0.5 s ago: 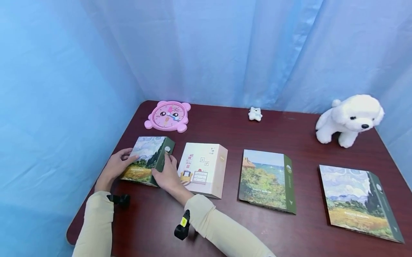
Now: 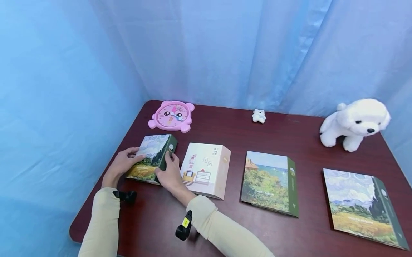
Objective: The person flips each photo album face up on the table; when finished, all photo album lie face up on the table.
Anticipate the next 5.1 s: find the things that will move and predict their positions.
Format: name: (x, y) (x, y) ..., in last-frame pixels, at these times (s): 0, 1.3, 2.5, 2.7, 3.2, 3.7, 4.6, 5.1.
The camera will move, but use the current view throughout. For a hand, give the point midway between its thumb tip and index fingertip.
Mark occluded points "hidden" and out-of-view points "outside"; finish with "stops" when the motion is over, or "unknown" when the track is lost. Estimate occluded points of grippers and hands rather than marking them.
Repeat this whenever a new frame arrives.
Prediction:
photo album with wheat field and cypress cover: (151, 158) (154, 151) (139, 150) (140, 151) (144, 157) stops
left hand: (147, 151) (155, 142) (136, 140) (135, 143) (136, 151) (135, 152) (130, 143) (153, 137)
right hand: (167, 157) (168, 143) (151, 158) (152, 159) (153, 163) (154, 165) (171, 144) (206, 144)

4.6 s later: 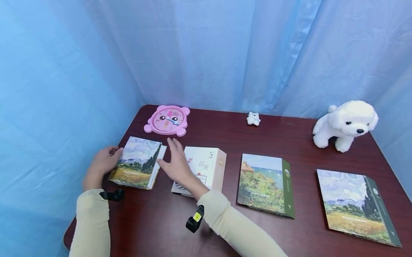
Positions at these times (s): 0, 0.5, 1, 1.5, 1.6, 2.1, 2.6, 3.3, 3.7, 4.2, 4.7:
cream photo album with cartoon room cover: (200, 172) (200, 172) (200, 172) (200, 173) (200, 172) (203, 170) (209, 167) (199, 163) (191, 162) (184, 162) (181, 164)
left hand: (126, 148) (149, 141) (180, 157) (192, 162) (193, 162) (197, 162) (205, 160) (198, 149) (192, 146) (185, 147) (180, 148)
right hand: (167, 148) (202, 147) (217, 161) (220, 161) (220, 160) (219, 155) (226, 152) (212, 149) (204, 148) (199, 153) (194, 160)

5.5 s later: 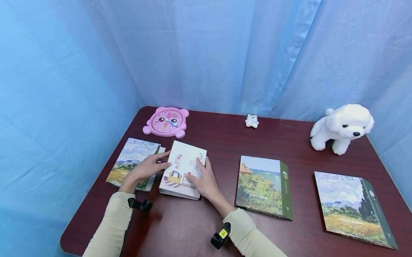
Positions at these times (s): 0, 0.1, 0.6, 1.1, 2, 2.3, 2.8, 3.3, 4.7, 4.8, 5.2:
green photo album with seaside cottage cover: (264, 186) (264, 186) (264, 186) (264, 186) (264, 186) (264, 186) (264, 186) (264, 186) (262, 180) (261, 180) (253, 176)
left hand: (175, 157) (175, 158) (172, 159) (171, 158) (187, 144) (208, 150) (236, 167) (246, 174) (252, 176) (251, 175) (248, 167)
right hand: (196, 165) (196, 166) (194, 168) (194, 168) (227, 159) (246, 160) (281, 174) (283, 178) (279, 169) (278, 168) (268, 164)

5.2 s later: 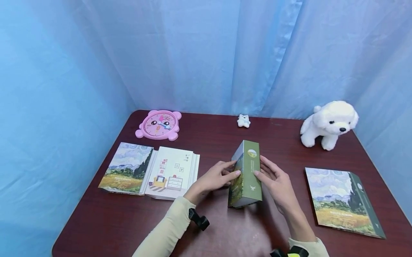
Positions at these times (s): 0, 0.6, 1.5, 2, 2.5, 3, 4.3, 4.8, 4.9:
green photo album with seaside cottage cover: (245, 174) (234, 171) (220, 172) (223, 175) (226, 177) (224, 178) (218, 178) stops
left hand: (241, 166) (232, 155) (222, 157) (218, 161) (216, 164) (213, 166) (206, 161) (225, 156) (232, 158)
right hand: (259, 162) (244, 159) (229, 164) (232, 168) (234, 170) (232, 173) (231, 173) (257, 172) (265, 172)

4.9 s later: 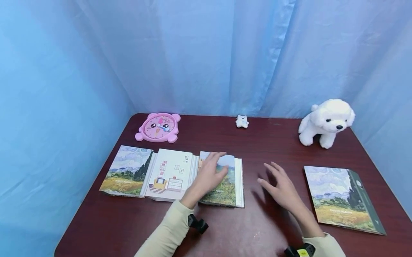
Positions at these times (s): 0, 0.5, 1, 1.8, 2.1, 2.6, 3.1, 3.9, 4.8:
photo album with wheat field and cypress cover: (342, 199) (342, 199) (342, 199) (343, 197) (342, 198) (340, 195) (337, 191) (333, 188) (321, 183)
left hand: (231, 158) (267, 171) (297, 183) (314, 185) (314, 186) (316, 188) (318, 196) (315, 187) (310, 170)
right hand: (264, 171) (308, 174) (359, 182) (358, 187) (356, 187) (359, 185) (356, 180) (348, 175) (333, 170)

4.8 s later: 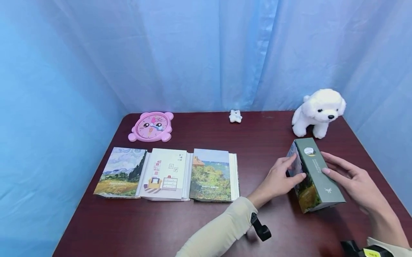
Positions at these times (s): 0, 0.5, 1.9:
photo album with wheat field and cypress cover: (313, 175) (305, 175) (277, 179)
left hand: (302, 162) (293, 159) (264, 165)
right hand: (325, 161) (316, 163) (285, 172)

